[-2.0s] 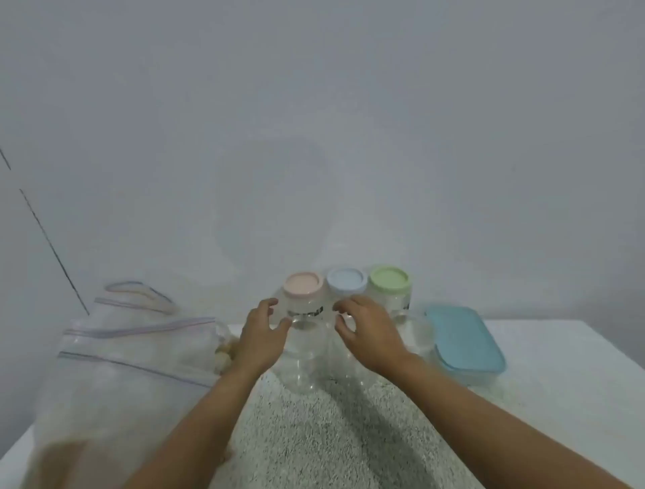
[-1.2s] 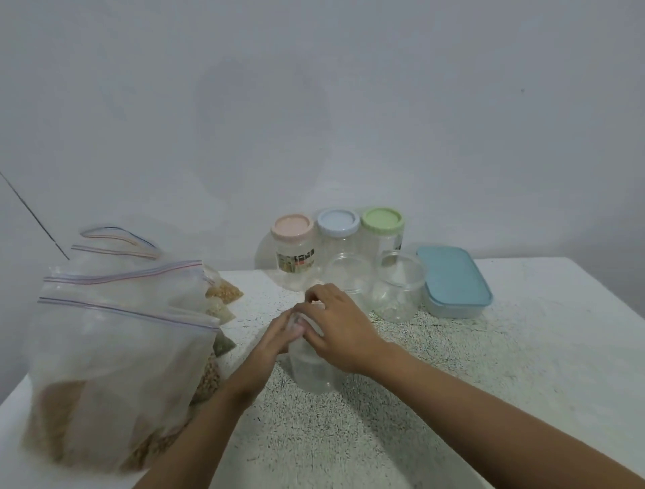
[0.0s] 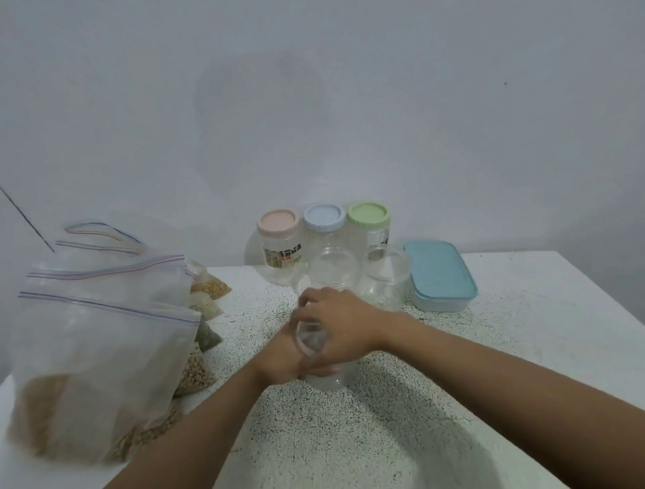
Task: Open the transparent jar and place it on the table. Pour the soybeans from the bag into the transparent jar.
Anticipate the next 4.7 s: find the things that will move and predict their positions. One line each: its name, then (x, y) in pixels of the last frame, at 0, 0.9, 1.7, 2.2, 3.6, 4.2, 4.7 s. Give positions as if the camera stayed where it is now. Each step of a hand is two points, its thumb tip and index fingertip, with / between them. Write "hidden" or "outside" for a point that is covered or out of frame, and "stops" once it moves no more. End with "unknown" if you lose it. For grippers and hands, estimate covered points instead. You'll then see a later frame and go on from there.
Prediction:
transparent plastic jar: (329, 365) (328, 364) (349, 349) (376, 350) (368, 352) stops
clear round jar lid: (322, 332) (324, 329) (409, 335) (421, 362) hidden hidden hidden
clear zip bag for soybeans: (101, 379) (101, 379) (101, 379) (101, 379) (115, 379) (85, 380) (145, 342)
left hand: (337, 369)/(339, 325) (343, 369)/(334, 321) (365, 373)/(339, 314) (399, 371)/(361, 312) (94, 315)/(115, 297) (74, 322)/(62, 326) (141, 277)/(135, 286)
right hand: (293, 360)/(292, 333) (309, 362)/(287, 328) (409, 323)/(401, 310) (429, 347)/(423, 331) (131, 326)/(152, 303) (99, 324)/(110, 321) (173, 259)/(186, 252)

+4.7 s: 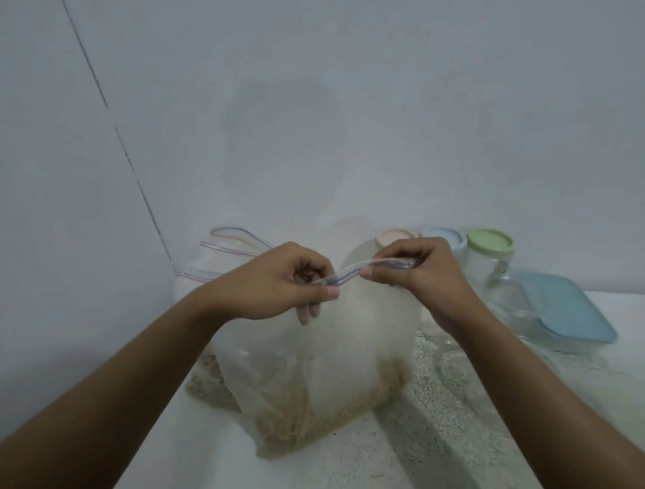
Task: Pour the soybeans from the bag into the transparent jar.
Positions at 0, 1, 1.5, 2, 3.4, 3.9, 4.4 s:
clear zip bag for soybeans: (314, 353) (426, 379) (424, 381) (425, 368) (425, 373) (440, 344) (443, 326)
left hand: (337, 289)/(326, 297) (426, 314)/(435, 323) (426, 323)/(431, 332) (368, 328)/(371, 353) (388, 305)/(393, 309) (388, 262)/(396, 268) (386, 259)/(395, 267)
right hand: (363, 275)/(372, 268) (437, 318)/(433, 304) (443, 326)/(442, 316) (488, 323)/(487, 299) (436, 269)/(443, 292) (453, 243)/(469, 253) (469, 237)/(471, 244)

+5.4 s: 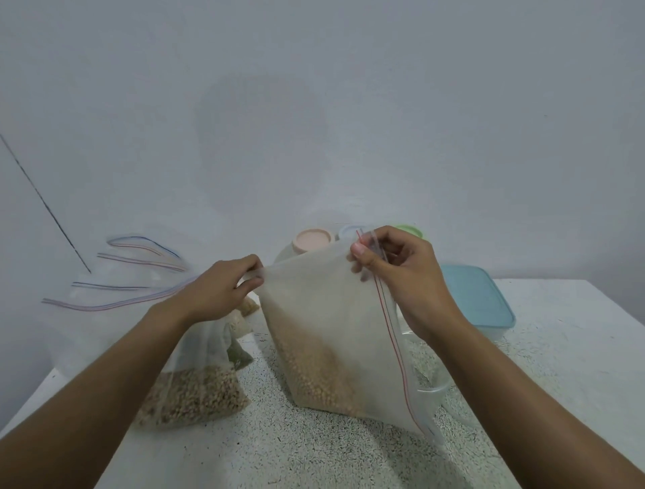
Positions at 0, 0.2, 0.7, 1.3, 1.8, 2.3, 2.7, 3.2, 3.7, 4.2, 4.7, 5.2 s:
clear zip bag for soybeans: (338, 331) (342, 329) (337, 302) (335, 287) (351, 258) (362, 264) (370, 261) (373, 263) (374, 262) (376, 262) stops
left hand: (261, 278)/(260, 282) (265, 272)/(265, 277) (254, 232)/(254, 230) (248, 215)/(245, 223) (254, 172)/(262, 179) (282, 162)/(290, 170) (298, 151)/(307, 164) (307, 152)/(314, 161) (310, 149)/(318, 163) (315, 147)/(323, 158) (320, 144)/(328, 156) (323, 140)/(331, 153)
right hand: (354, 247)/(358, 249) (361, 248)/(365, 250) (381, 222)/(382, 223) (405, 202)/(402, 205) (449, 177)/(445, 179) (471, 200)/(472, 203) (487, 206)/(486, 209) (491, 210)/(492, 213) (493, 210)/(494, 214) (496, 212)/(497, 216) (500, 211)/(499, 215) (509, 212)/(506, 217)

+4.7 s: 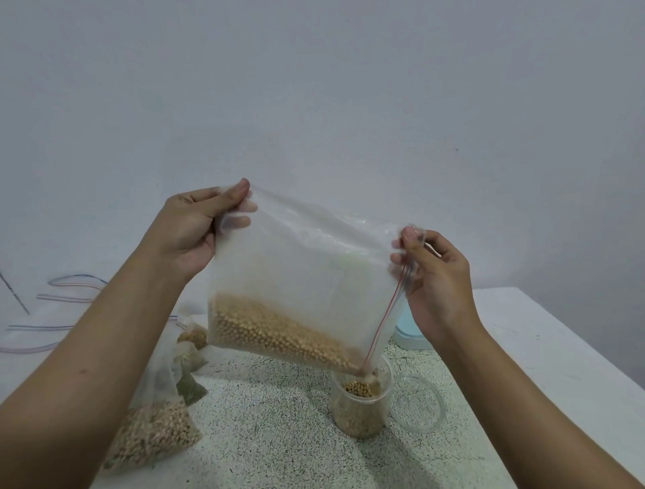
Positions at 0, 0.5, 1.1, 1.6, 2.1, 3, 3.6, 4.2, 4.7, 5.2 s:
left hand: (245, 184)/(253, 193) (247, 180)/(255, 190) (249, 178)/(255, 188) (251, 175)/(259, 184) (256, 175)/(262, 183) (251, 166)/(258, 178) (247, 157)/(256, 169) (263, 159)/(270, 171) (272, 165)/(278, 176) (260, 159)/(267, 172)
right hand: (403, 232)/(403, 235) (408, 232)/(407, 237) (409, 228)/(409, 232) (408, 228)/(409, 232) (411, 226)/(413, 232) (406, 225)/(407, 229) (403, 221)/(403, 227) (413, 223)/(414, 229) (417, 230)/(419, 236) (406, 230)/(408, 236)

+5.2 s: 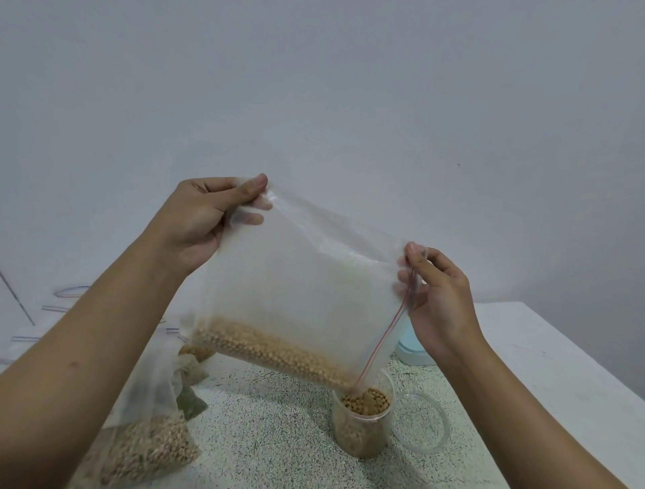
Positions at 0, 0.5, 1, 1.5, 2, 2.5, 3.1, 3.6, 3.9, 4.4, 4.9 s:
clear zip bag for soybeans: (303, 292) (300, 288) (312, 292) (314, 296) (318, 299) (316, 299) (316, 289) (314, 293) stops
left hand: (263, 178)/(270, 190) (261, 176)/(267, 188) (276, 183)/(280, 195) (285, 181)/(289, 194) (284, 192)/(276, 212) (289, 192)/(282, 207) (295, 171)/(286, 187) (292, 177)/(281, 194) (293, 176)/(283, 192) (298, 177)/(282, 196) (306, 176)/(290, 196)
right hand: (407, 247)/(409, 252) (400, 241)/(402, 246) (414, 241)/(418, 250) (418, 248)/(419, 257) (422, 253)/(417, 263) (420, 254)/(418, 265) (424, 246)/(423, 257) (410, 258)/(423, 259) (409, 257)/(421, 257) (414, 260)/(428, 263) (417, 259)/(429, 262)

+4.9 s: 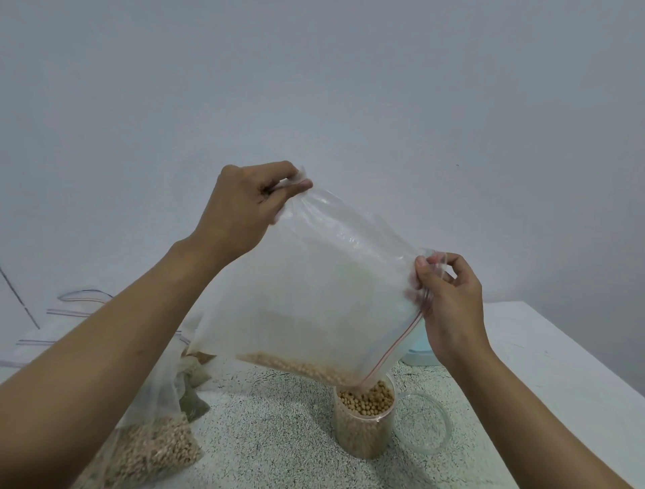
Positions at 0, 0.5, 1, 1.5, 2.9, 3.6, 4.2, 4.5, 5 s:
clear zip bag for soybeans: (317, 295) (332, 295) (347, 299) (329, 299) (358, 300) (333, 333) (310, 326) (300, 342) (349, 329)
left hand: (305, 179)/(289, 199) (351, 175)/(331, 191) (381, 175)/(360, 188) (351, 181)/(336, 199) (300, 254)/(297, 258) (245, 324)/(230, 346) (259, 290)/(250, 298) (307, 222)/(314, 245) (340, 193)/(339, 215)
right hand: (416, 259)/(428, 262) (436, 267)/(446, 272) (447, 272)/(457, 279) (434, 270)/(446, 276) (434, 269)/(436, 274) (404, 237)/(407, 238) (353, 222)/(353, 227) (310, 225)/(313, 233) (374, 255)/(384, 265)

